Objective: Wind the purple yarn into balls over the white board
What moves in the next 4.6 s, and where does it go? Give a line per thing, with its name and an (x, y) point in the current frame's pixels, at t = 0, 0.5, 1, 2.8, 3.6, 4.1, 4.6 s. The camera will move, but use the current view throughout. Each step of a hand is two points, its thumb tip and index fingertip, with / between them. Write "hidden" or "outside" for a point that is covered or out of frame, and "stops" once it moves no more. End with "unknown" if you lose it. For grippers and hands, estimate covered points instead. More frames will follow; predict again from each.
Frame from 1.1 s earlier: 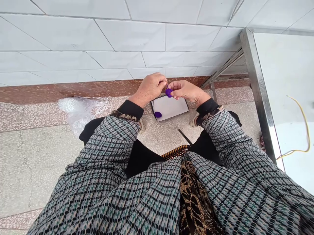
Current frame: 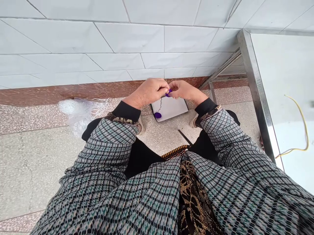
purple yarn ball: (169, 93) (168, 80) (166, 84) (174, 84) (173, 84) (173, 80) (173, 80)
left hand: (168, 93)/(168, 97) (168, 96)/(167, 101) (166, 100)/(165, 104) (171, 99)/(166, 104) (171, 100)/(170, 104) (169, 98)/(167, 103) (168, 97)/(166, 102)
right hand: (164, 94)/(169, 86) (162, 86)/(169, 80) (160, 89)/(167, 86) (168, 87)/(174, 83) (167, 87)/(174, 84) (167, 84)/(174, 81) (170, 83)/(170, 77)

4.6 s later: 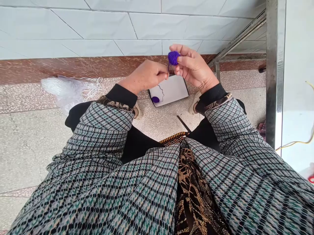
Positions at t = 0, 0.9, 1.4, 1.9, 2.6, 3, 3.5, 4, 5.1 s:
purple yarn ball: (173, 58) (173, 71) (175, 58) (177, 54) (172, 62) (168, 79) (173, 66) (172, 62) (172, 61)
left hand: (167, 80)/(165, 85) (168, 79)/(167, 84) (170, 85)/(169, 90) (167, 77)/(167, 82) unknown
right hand: (170, 62)/(170, 53) (167, 76)/(171, 69) (171, 60)/(177, 58) (173, 56)/(176, 53) (169, 69)/(170, 60) (167, 83)/(168, 77) (168, 72)/(174, 64) (169, 67)/(172, 62) (169, 65)/(170, 53)

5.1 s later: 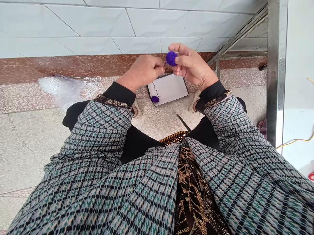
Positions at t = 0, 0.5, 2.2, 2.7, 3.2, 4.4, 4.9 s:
purple yarn ball: (172, 59) (167, 73) (170, 64) (174, 50) (170, 58) (170, 68) (171, 62)
left hand: (177, 77)/(180, 81) (166, 65)/(164, 72) (172, 78)/(170, 83) (170, 79)/(168, 85) unknown
right hand: (168, 63)/(170, 51) (163, 78)/(166, 72) (167, 69)/(171, 63) (168, 54)/(174, 51) (166, 62)/(169, 55) (168, 76)/(169, 67) (171, 64)/(173, 59)

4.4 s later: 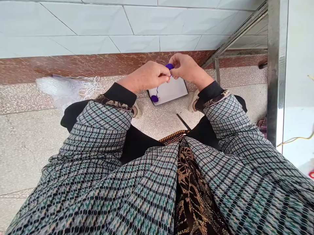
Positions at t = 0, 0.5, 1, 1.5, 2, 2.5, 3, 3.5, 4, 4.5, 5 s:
purple yarn ball: (169, 67) (170, 61) (168, 58) (163, 66) (159, 89) (163, 82) (160, 88) (161, 95) (165, 85) (160, 87) (161, 92)
left hand: (167, 78)/(167, 83) (166, 83)/(165, 88) (165, 73)/(163, 78) (156, 62)/(156, 68) (154, 86)/(156, 92) (162, 94)/(160, 99) (154, 85)/(153, 89) (156, 86)/(155, 91) (161, 92)/(161, 97) (154, 84)/(154, 89) (155, 85)/(155, 89)
right hand: (167, 75)/(168, 66) (170, 63)/(172, 57) (165, 63)/(169, 55) (158, 71)/(164, 64) (158, 94)/(159, 87) (162, 88)/(164, 81) (159, 93)/(161, 84) (164, 100)/(162, 95) (162, 89)/(163, 84) (156, 93)/(158, 86) (162, 97)/(159, 90)

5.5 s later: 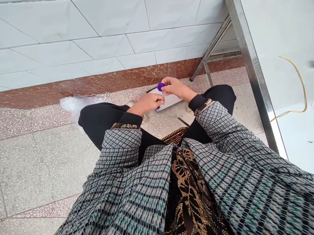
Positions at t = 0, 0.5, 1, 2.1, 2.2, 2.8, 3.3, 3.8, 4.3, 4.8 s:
purple yarn ball: (161, 87) (159, 87) (161, 97) (159, 93) (159, 92) (161, 97) (163, 87) (162, 78) (160, 83) (163, 97)
left hand: (161, 102)/(162, 106) (159, 97)/(160, 100) (154, 92)/(156, 95) (153, 89)/(156, 92) (153, 89)/(156, 92) (154, 91)/(157, 93) (161, 99)/(163, 102) (161, 98)/(162, 101) (157, 92)/(159, 95) (154, 90)/(157, 92)
right hand: (159, 92)/(162, 85) (157, 92)/(160, 85) (164, 103)/(160, 98) (157, 98)/(158, 92) (157, 97)/(158, 91) (162, 101)/(160, 95) (162, 92)/(163, 86) (157, 82)/(163, 77) (155, 88)/(161, 81) (164, 102)/(163, 94)

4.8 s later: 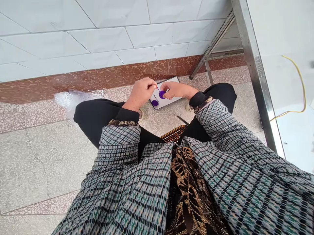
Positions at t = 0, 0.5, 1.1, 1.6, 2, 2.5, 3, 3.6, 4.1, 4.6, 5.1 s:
purple yarn ball: (162, 95) (164, 83) (160, 88) (162, 91) (160, 84) (165, 79) (163, 95) (164, 84) (159, 83) (161, 91) (165, 82)
purple yarn ball: (155, 102) (155, 102) (155, 102) (155, 102) (155, 102) (155, 102) (155, 102) (155, 102) (155, 102) (157, 98) (166, 98)
left hand: (153, 87)/(156, 90) (162, 98)/(162, 102) (155, 88)/(156, 91) (155, 88)/(157, 91) (159, 91)/(160, 94) (164, 109)/(164, 112) (149, 83)/(151, 85) (160, 93)/(160, 97) (158, 87)/(158, 91) (153, 86)/(155, 88) (163, 97)/(165, 100)
right hand: (164, 99)/(162, 92) (161, 87)/(164, 80) (156, 94)/(159, 86) (160, 96)/(162, 89) (155, 87)/(161, 80) (161, 81)/(166, 77) (163, 100)/(162, 93) (162, 89)/(163, 81) (155, 87)/(158, 80) (158, 95)/(160, 89) (160, 85)/(164, 78)

